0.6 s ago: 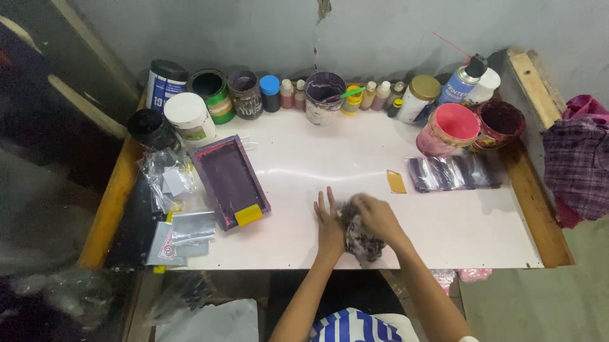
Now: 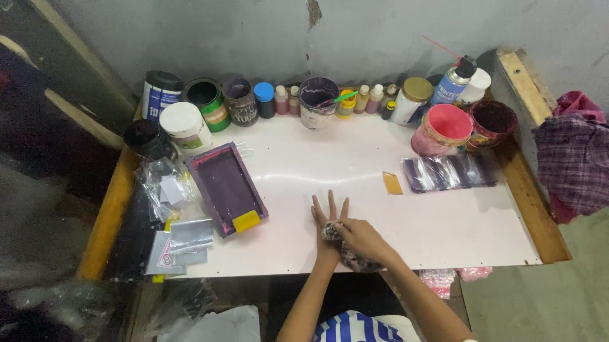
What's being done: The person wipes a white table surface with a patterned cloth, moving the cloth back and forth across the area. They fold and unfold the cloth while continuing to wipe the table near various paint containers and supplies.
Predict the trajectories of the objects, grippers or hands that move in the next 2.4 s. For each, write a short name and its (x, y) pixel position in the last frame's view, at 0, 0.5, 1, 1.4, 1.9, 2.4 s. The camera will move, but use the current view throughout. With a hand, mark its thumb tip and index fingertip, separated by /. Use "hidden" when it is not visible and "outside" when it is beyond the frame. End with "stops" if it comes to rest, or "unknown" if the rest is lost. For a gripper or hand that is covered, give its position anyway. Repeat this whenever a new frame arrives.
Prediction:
patterned cloth: (352, 250) (356, 226) (352, 231) (353, 228) (330, 236) (370, 208)
left hand: (349, 223)/(349, 201) (353, 229)/(353, 203) (355, 223)/(335, 192) (339, 217)/(315, 192) (318, 209)/(318, 195) (319, 173)/(320, 169)
right hand: (336, 220)/(335, 226) (329, 221)/(326, 215) (350, 199)/(346, 201) (334, 226)/(331, 221) (319, 216)/(316, 203) (348, 198)/(341, 181)

